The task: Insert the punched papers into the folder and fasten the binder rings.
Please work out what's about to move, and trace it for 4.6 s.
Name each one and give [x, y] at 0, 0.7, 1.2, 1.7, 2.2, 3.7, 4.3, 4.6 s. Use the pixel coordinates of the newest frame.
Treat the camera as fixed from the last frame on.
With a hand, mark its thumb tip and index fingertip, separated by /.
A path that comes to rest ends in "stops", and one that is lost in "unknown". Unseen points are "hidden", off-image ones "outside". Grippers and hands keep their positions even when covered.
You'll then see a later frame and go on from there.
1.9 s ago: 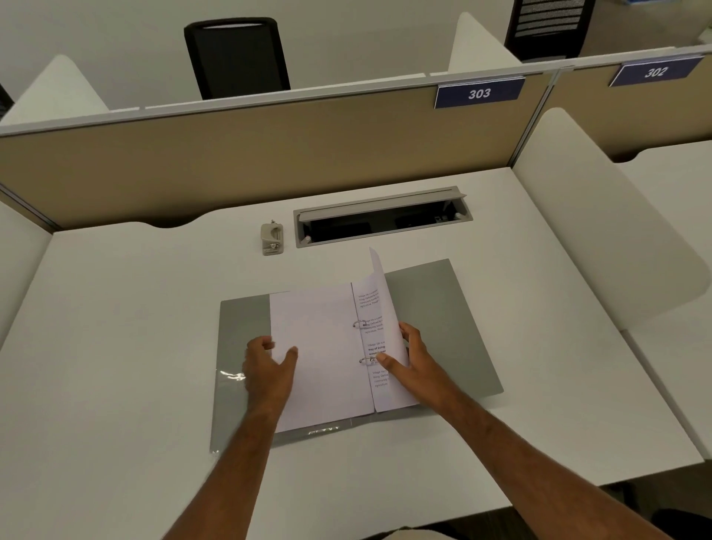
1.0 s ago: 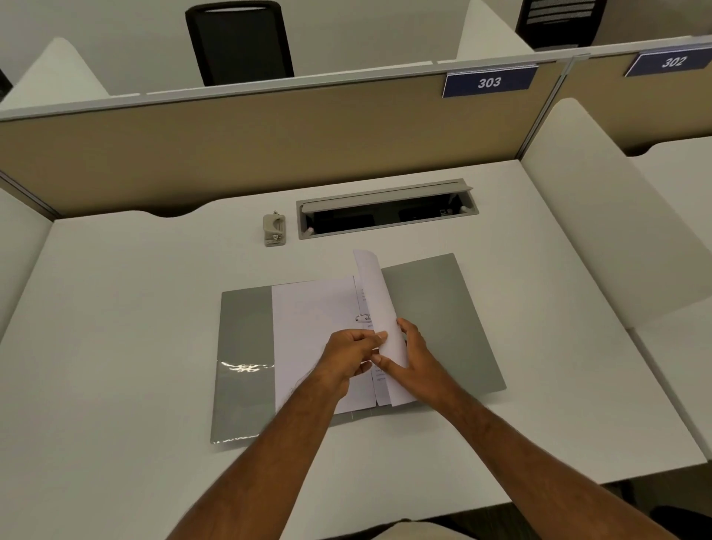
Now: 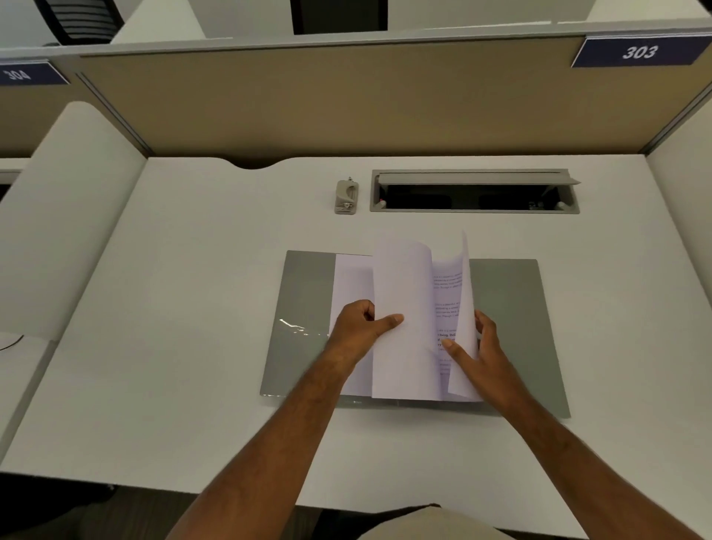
stack of punched white papers: [405, 324] [405, 326] [407, 319] [410, 318] [384, 319] [398, 325] [436, 320] [446, 320]
left hand: [401, 316]/[379, 323] [350, 323]/[330, 331] [403, 313]/[397, 321] [437, 308]/[429, 301] [370, 303]/[369, 300] [396, 316]/[384, 314] [448, 315]/[435, 309] [457, 317]/[445, 307]
right hand: [445, 342]/[470, 313] [452, 339]/[474, 307] [444, 340]/[467, 307] [431, 349]/[455, 311] [431, 345]/[446, 319] [421, 346]/[428, 318] [454, 323]/[450, 311] [465, 314]/[455, 314]

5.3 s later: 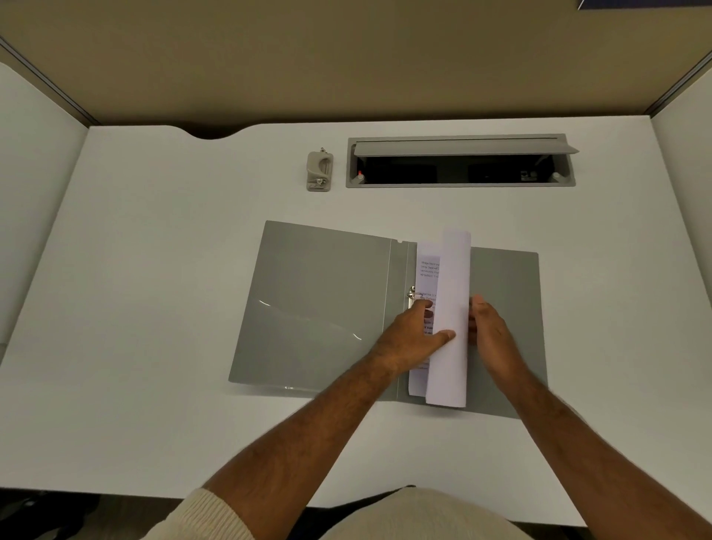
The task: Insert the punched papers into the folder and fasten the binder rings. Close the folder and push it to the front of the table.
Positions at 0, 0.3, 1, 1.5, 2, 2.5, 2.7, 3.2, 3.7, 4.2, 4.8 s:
gray ring binder: [393, 317] [393, 317] [395, 324] [379, 332] [331, 344] [343, 330] [359, 322] [369, 324] [368, 328] [374, 325] [411, 277]
stack of punched white papers: [446, 320] [467, 325] [461, 326] [461, 326] [461, 326] [461, 326] hidden hidden hidden hidden hidden
left hand: [454, 331]/[433, 304] [409, 313]/[401, 296] [277, 299]/[249, 284] [253, 300]/[236, 278] [217, 287]/[212, 272] [324, 314]/[325, 285] [361, 346]/[354, 308] [350, 358]/[345, 325] [329, 332]/[309, 326] [325, 332]/[304, 322] [367, 278]/[344, 272]
right hand: [477, 299]/[456, 307] [522, 304]/[494, 308] [528, 327]/[541, 328] [517, 322]/[531, 319] [472, 315]/[482, 310] [448, 298]/[429, 306] [465, 295]/[432, 305] [423, 318]/[431, 308] [417, 336]/[433, 314] [429, 327]/[444, 304] [466, 281]/[477, 260]

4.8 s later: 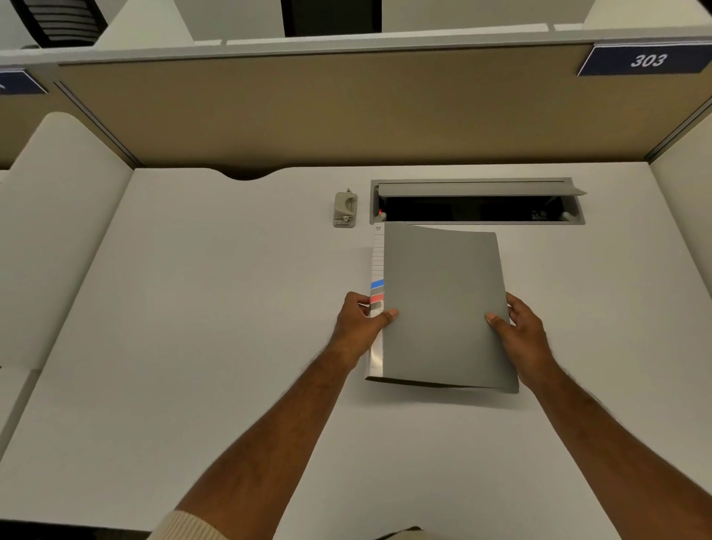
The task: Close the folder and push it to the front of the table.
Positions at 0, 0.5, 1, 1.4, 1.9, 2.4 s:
gray ring binder: [441, 306] [468, 290] [508, 287] [536, 288] stops
left hand: [396, 308]/[373, 303] [424, 292]/[399, 288] [468, 290]/[440, 284] [498, 291]/[468, 281] [504, 293]/[472, 284] [507, 292]/[473, 285]
right hand: [490, 311]/[499, 291] [513, 297]/[518, 279] [555, 294]/[562, 278] [579, 294]/[591, 285] [583, 292]/[598, 280] [584, 290]/[598, 280]

